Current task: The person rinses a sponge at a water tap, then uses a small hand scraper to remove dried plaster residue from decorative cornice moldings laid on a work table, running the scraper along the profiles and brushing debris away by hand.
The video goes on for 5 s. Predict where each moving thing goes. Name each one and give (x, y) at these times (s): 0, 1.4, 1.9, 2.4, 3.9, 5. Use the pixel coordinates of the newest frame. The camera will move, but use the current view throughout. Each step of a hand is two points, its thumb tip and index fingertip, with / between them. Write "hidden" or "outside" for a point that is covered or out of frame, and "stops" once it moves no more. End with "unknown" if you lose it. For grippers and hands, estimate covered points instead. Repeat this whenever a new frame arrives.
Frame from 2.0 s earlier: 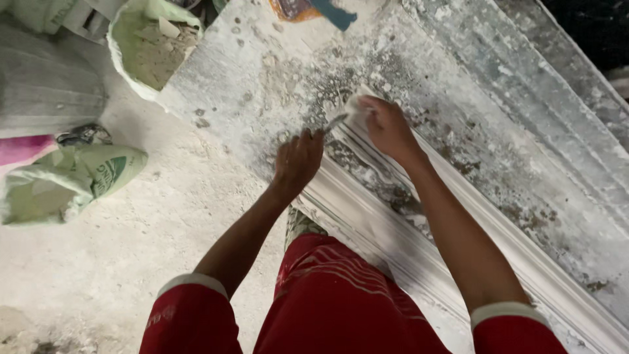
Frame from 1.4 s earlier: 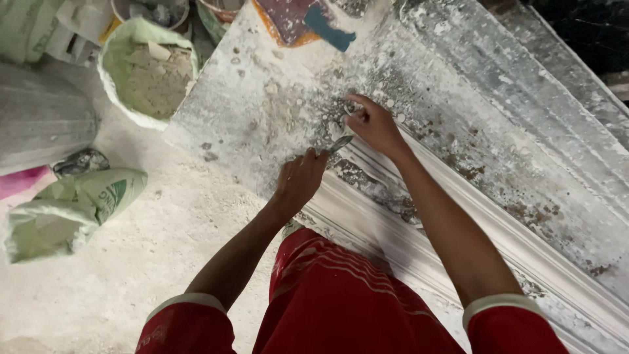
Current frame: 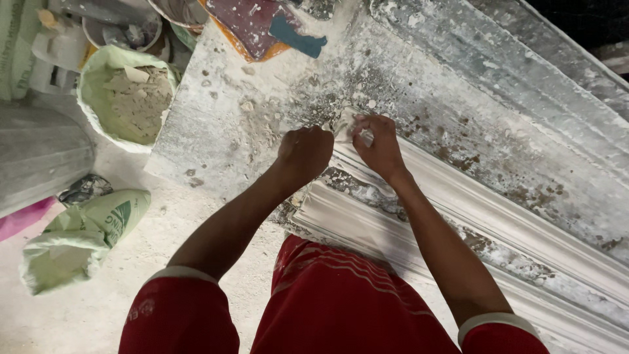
small metal hand scraper with purple handle: (328, 131) (339, 107) (288, 145) (310, 129) (228, 120) (408, 160)
left hand: (323, 152)/(320, 153) (330, 112)/(326, 110) (268, 158)/(279, 149) (300, 143)/(304, 135) (227, 125)/(240, 126) (382, 164)/(387, 149)
right hand: (356, 138)/(356, 133) (348, 134)/(350, 130) (348, 134)/(351, 128) (349, 131)/(350, 130) (356, 138)/(357, 128) (415, 175)/(414, 159)

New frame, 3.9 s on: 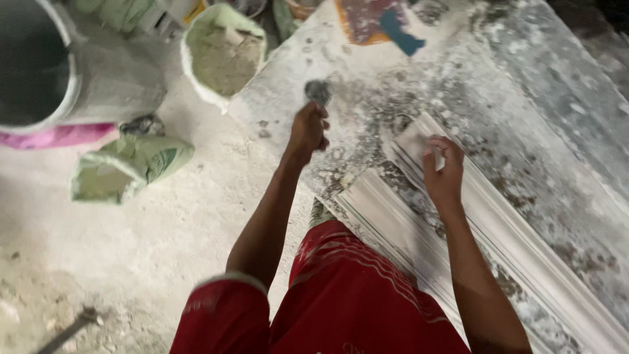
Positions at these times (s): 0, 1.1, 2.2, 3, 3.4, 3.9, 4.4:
small metal hand scraper with purple handle: (316, 98) (466, 190) (438, 136) (448, 72) (275, 35) (429, 102) (449, 159)
left hand: (314, 103)/(324, 107) (438, 187)/(448, 174) (436, 149)/(440, 154) (425, 98)/(426, 92) (275, 37)/(289, 43) (404, 119)/(412, 97) (423, 140)/(443, 141)
right hand: (427, 151)/(431, 143) (470, 206)/(472, 192) (449, 156)/(432, 167) (479, 257)/(475, 253) (460, 205)/(454, 202) (466, 242)/(466, 239) (484, 275)/(491, 281)

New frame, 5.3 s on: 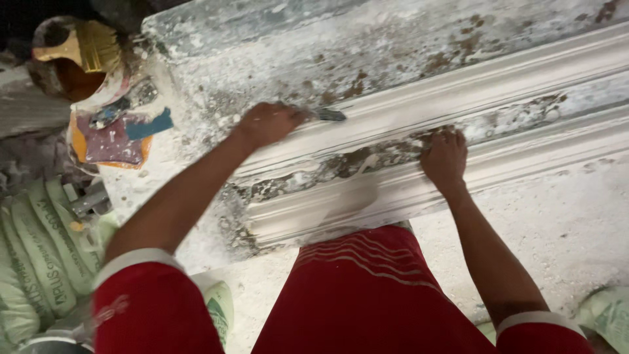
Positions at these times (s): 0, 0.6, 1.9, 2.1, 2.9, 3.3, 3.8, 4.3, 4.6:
small metal hand scraper with purple handle: (320, 114) (522, 54) outside outside outside outside outside outside (595, 217)
left hand: (293, 120)/(308, 111) (498, 53)/(509, 46) outside outside outside outside outside outside (625, 223)/(592, 219)
right hand: (428, 147)/(435, 132) (504, 145)/(503, 132) outside outside outside outside outside outside (628, 154)/(607, 149)

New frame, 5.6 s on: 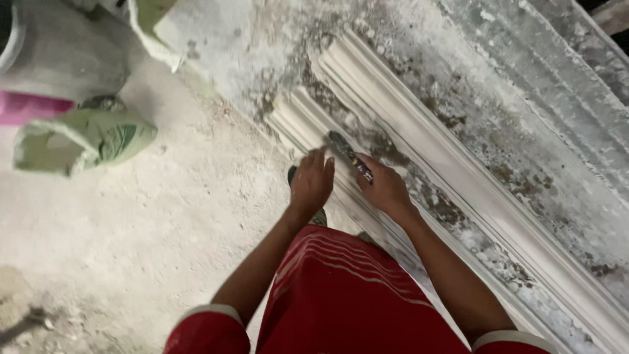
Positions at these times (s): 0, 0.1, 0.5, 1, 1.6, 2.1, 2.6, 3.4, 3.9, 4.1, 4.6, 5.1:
small metal hand scraper with purple handle: (349, 155) (344, 151) (354, 164) (319, 129) (394, 182) (312, 90) outside (331, 80) (318, 116) (359, 155) (456, 251) (544, 328)
left hand: (332, 162)/(327, 148) (326, 154)/(321, 136) (333, 165)/(344, 148) (303, 130)/(309, 120) (369, 177)/(369, 175) (297, 85)/(288, 66) outside/(222, 11) (299, 90)/(314, 78) (299, 97)/(316, 103) (343, 135)/(352, 139) (449, 233)/(453, 237) (536, 317)/(543, 316)
right hand: (358, 178)/(359, 155) (353, 174)/(354, 152) (363, 182)/(363, 166) (327, 144)/(326, 129) (396, 189)/(394, 172) (314, 109)/(318, 90) (319, 139)/(324, 116) (390, 202)/(397, 192) (396, 268)/(400, 261) (396, 280)/(400, 274) (397, 312)/(404, 308) outside

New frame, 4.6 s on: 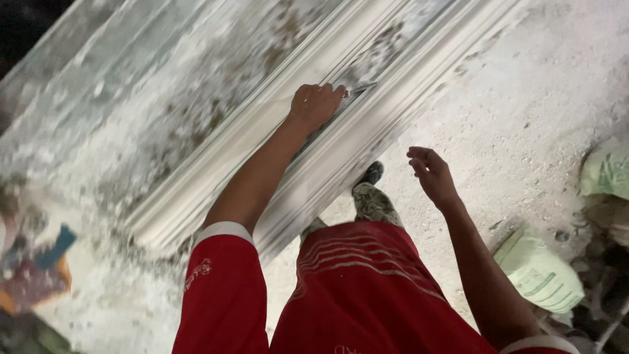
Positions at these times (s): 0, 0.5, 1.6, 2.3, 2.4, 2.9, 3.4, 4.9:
small metal hand scraper with purple handle: (355, 91) outside outside outside outside outside outside outside
left hand: (335, 98)/(340, 92) (433, 3)/outside outside outside outside outside outside outside
right hand: (413, 160)/(411, 149) (487, 86)/(483, 78) outside outside outside outside outside outside

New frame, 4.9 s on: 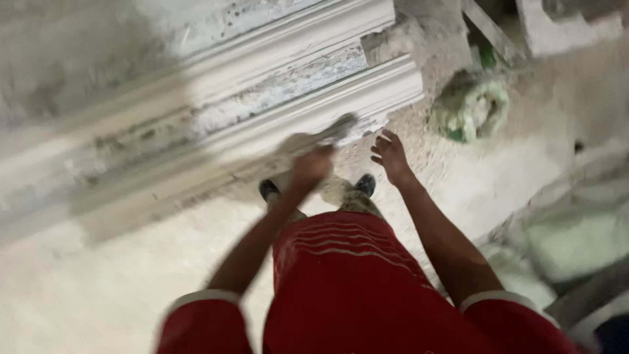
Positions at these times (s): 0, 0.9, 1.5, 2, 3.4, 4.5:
small metal hand scraper with purple handle: (336, 133) (357, 123) (404, 118) (412, 115) (304, 138) (239, 171)
left hand: (330, 155)/(334, 147) (362, 141)/(359, 136) (402, 128)/(397, 121) (406, 137)/(406, 126) (323, 136)/(300, 148) (263, 165)/(253, 173)
right hand: (373, 135)/(381, 122) (422, 129)/(414, 123) (437, 134)/(431, 127) (434, 138)/(429, 127) (361, 113)/(351, 113) (315, 124)/(302, 121)

